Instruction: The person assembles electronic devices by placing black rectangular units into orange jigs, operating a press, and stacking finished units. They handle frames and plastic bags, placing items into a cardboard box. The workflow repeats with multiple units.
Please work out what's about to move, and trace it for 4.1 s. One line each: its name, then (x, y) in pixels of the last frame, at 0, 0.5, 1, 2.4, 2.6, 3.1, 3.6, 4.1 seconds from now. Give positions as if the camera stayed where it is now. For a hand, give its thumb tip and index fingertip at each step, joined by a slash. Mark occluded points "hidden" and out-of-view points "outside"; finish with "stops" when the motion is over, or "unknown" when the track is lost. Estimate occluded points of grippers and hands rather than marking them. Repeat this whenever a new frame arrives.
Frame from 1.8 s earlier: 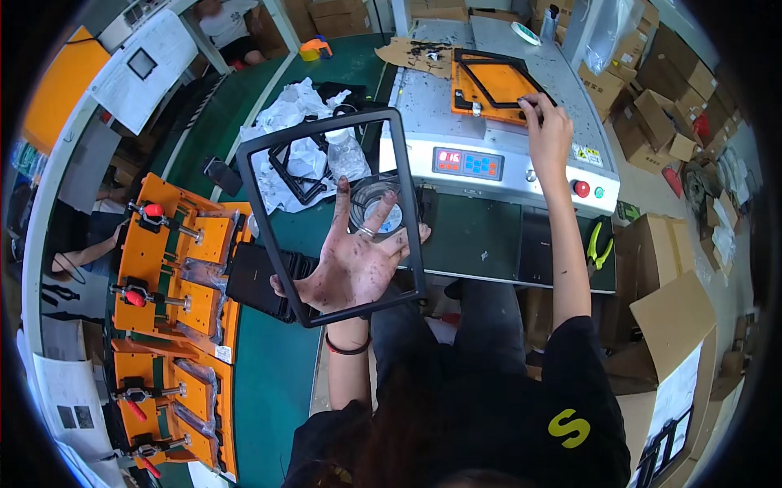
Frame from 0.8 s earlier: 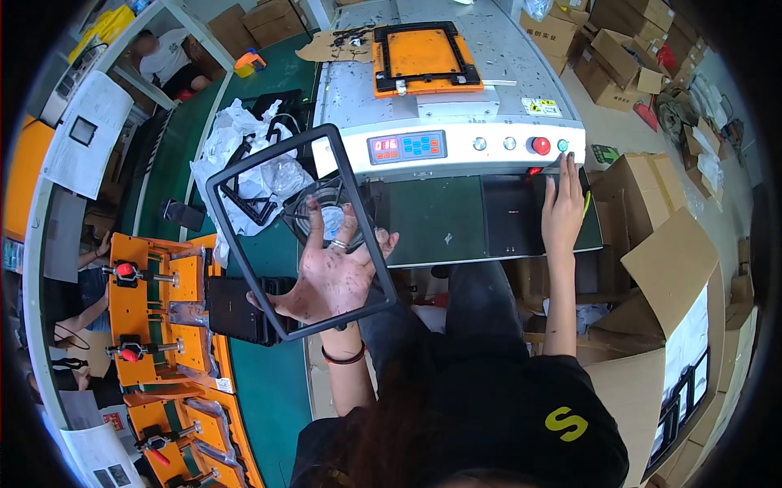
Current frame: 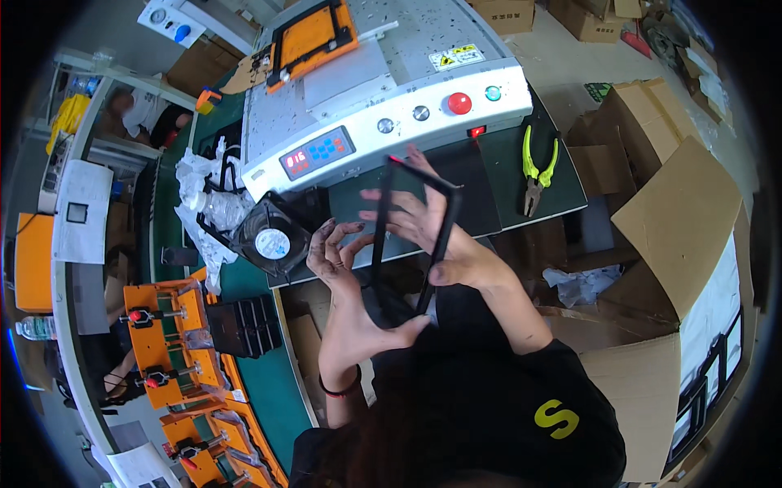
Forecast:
black plastic frame: (413, 242) (373, 317) (335, 325) (333, 313) (339, 311) (337, 313) (353, 309) (312, 324)
black back panel with logo: (464, 183) (464, 183) (465, 196) (331, 317) (335, 316) (339, 312) (354, 308) (313, 325)
left hand: (429, 322)/(324, 220) (349, 333)/(438, 300) (299, 364)/(361, 285) (303, 350)/(359, 266) (314, 328)/(364, 262) (309, 349)/(362, 265) (317, 329)/(378, 264) (305, 341)/(295, 319)
right hand: (430, 280)/(417, 149) (419, 305)/(308, 277) (450, 240)/(469, 201) (365, 372)/(344, 324) (367, 370)/(348, 323) (367, 363)/(348, 318) (365, 344)/(370, 283) (317, 307)/(312, 290)

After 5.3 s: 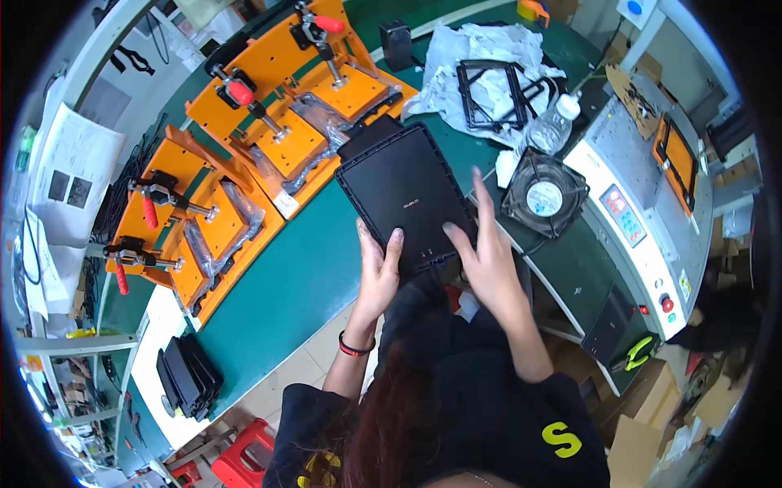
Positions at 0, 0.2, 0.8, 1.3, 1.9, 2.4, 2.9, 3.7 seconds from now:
black plastic frame: (406, 200) (415, 188) (396, 156) (453, 135) (427, 111) (451, 107) (456, 121) (467, 119)
black back panel with logo: (407, 201) (415, 188) (396, 157) (453, 135) (427, 111) (451, 107) (456, 121) (467, 119)
red-handled toggle clamp: (318, 30) (318, 30) (318, 30) (318, 30) (307, 15) (322, 26) stops
left hand: (398, 229)/(373, 201) (398, 214)/(381, 190) (390, 189)/(369, 167) (342, 46)/(295, 27) outside (361, 115)/(364, 100) (359, 131)/(367, 109) (386, 113)/(398, 106)
right hand: (452, 228)/(471, 179) (434, 249)/(434, 214) (426, 221)/(442, 177) (481, 201)/(485, 166) (443, 123)/(431, 115) (463, 126)/(454, 115) (464, 137)/(455, 126) (476, 135)/(466, 124)

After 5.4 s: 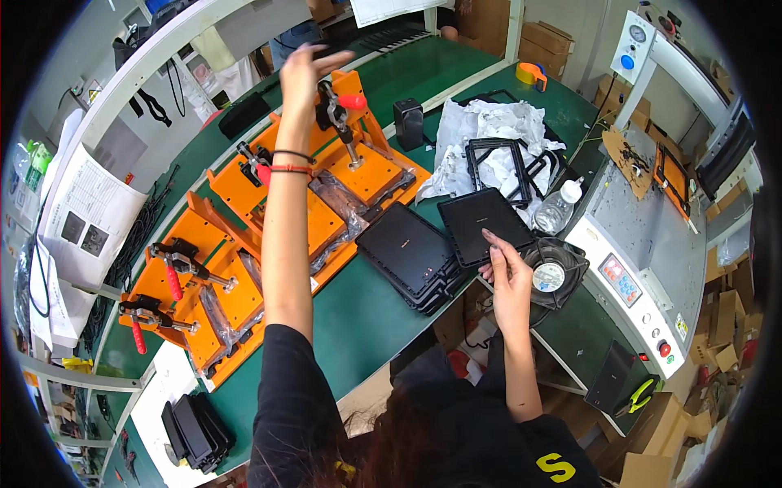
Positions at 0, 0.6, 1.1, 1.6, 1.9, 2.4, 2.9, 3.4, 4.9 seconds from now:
black plastic frame: (486, 227) (450, 245) (356, 346) (294, 347) (293, 341) (326, 347) (315, 353) (297, 352) (231, 317)
black back panel with logo: (486, 227) (450, 245) (356, 346) (294, 347) (293, 341) (326, 347) (315, 353) (297, 352) (231, 317)
black tablet shell: hidden hidden (256, 301) (256, 301) (256, 301) (249, 305) (247, 300) (281, 370) (282, 394)
red-handled toggle clamp: (178, 262) (178, 262) (178, 262) (162, 245) stops
left hand: (302, 43)/(325, 47) (322, 168)/(310, 142) (234, 264)/(203, 269) (150, 179)/(147, 180) (163, 296)/(154, 292) (259, 326)/(251, 316) (255, 326)/(253, 308) (292, 410)/(288, 396) (289, 433)/(264, 425)
right hand: (494, 247)/(486, 232) (467, 279)/(454, 263) (392, 378)/(377, 371) (327, 370)/(315, 365) (325, 372)/(312, 365) (358, 375)/(345, 371) (353, 369)/(344, 369) (335, 368)/(325, 369) (246, 346)/(239, 340)

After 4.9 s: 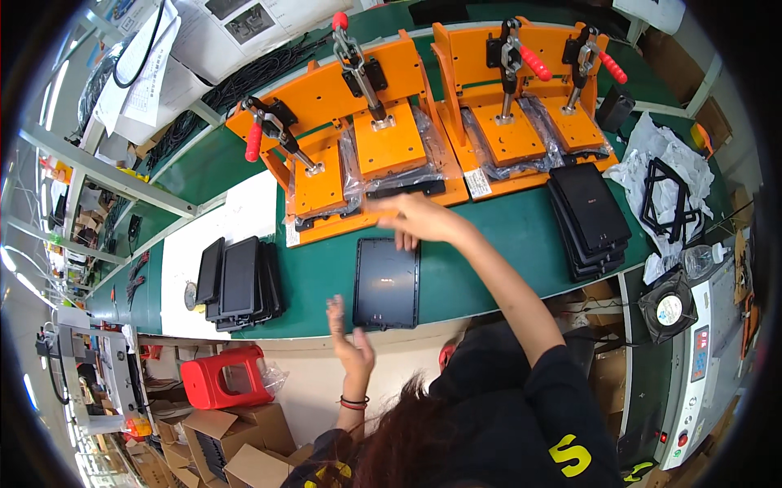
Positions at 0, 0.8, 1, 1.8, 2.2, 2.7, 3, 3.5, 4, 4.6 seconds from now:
black plastic frame: hidden hidden hidden hidden hidden (745, 328) (744, 329) (740, 318) hidden (672, 271)
black plastic frame: hidden hidden hidden hidden outside hidden hidden outside hidden (737, 336)
red-handled toggle clamp: (348, 52) (372, 88) hidden hidden hidden hidden hidden hidden hidden (455, 90)
left hand: (356, 327)/(338, 306) (317, 314)/(308, 302) (315, 312)/(307, 301) (654, 359)/(660, 346) (733, 346)/(742, 316) unknown
right hand: (384, 210)/(374, 201) (310, 86)/(296, 40) (326, 121)/(309, 77) unknown

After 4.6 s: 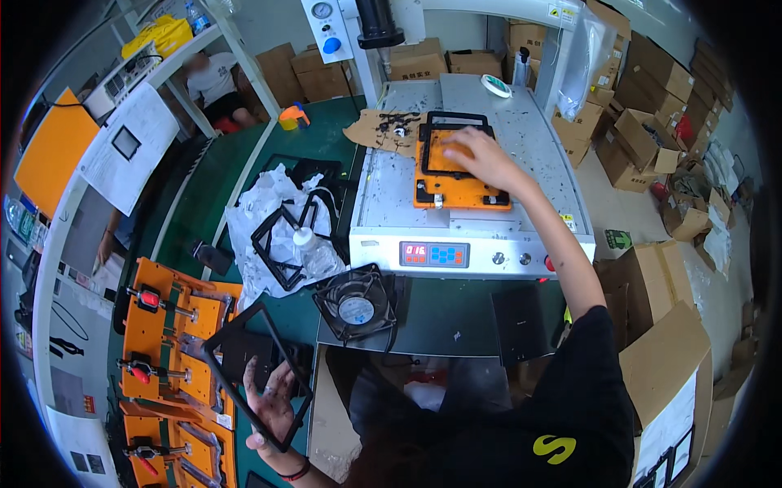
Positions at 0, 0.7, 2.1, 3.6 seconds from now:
black plastic frame: (258, 372) (276, 375) (361, 354) (270, 400)
black plastic frame: (457, 149) (461, 157) (462, 163) (378, 127)
left hand: (260, 438)/(252, 355) (277, 443)/(273, 351) (339, 438)/(361, 341) (261, 464)/(278, 380)
right hand: (449, 152)/(453, 141) (452, 190)/(457, 174) (416, 167)/(422, 139) (371, 110)/(390, 112)

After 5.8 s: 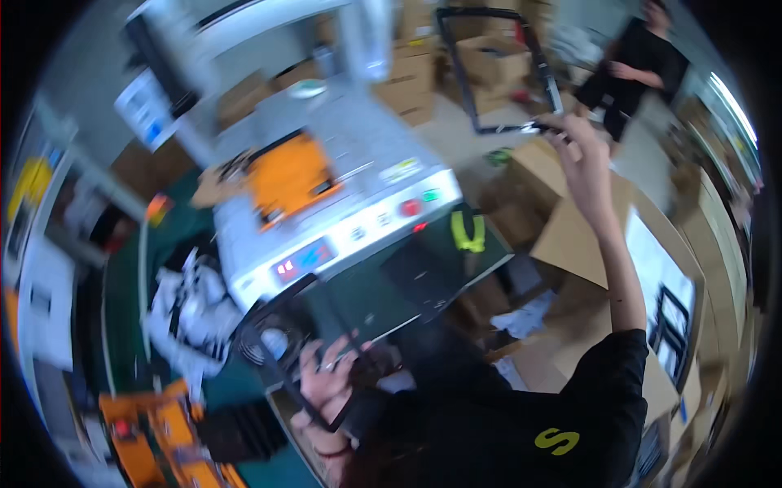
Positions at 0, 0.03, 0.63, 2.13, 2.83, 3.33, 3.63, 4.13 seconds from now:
black plastic frame: (299, 351) (299, 355) (259, 409) (267, 405) (276, 388) (328, 357) (368, 361) (372, 391)
black plastic frame: (499, 71) (454, 86) (249, 203) (257, 188) (272, 175) stops
left hand: (306, 414)/(321, 336) (303, 423)/(314, 341) (276, 467)/(263, 392) (285, 458)/(270, 392) (287, 446)/(282, 377) (342, 414)/(332, 347) (414, 395)/(342, 365) (333, 417)/(396, 360)
right hand: (575, 137)/(571, 121) (526, 141)/(520, 124) (307, 204)/(305, 192) (291, 203)/(282, 196) (446, 178)/(436, 158) (432, 226)/(427, 194) (381, 362)/(332, 293) (382, 330)/(304, 357)

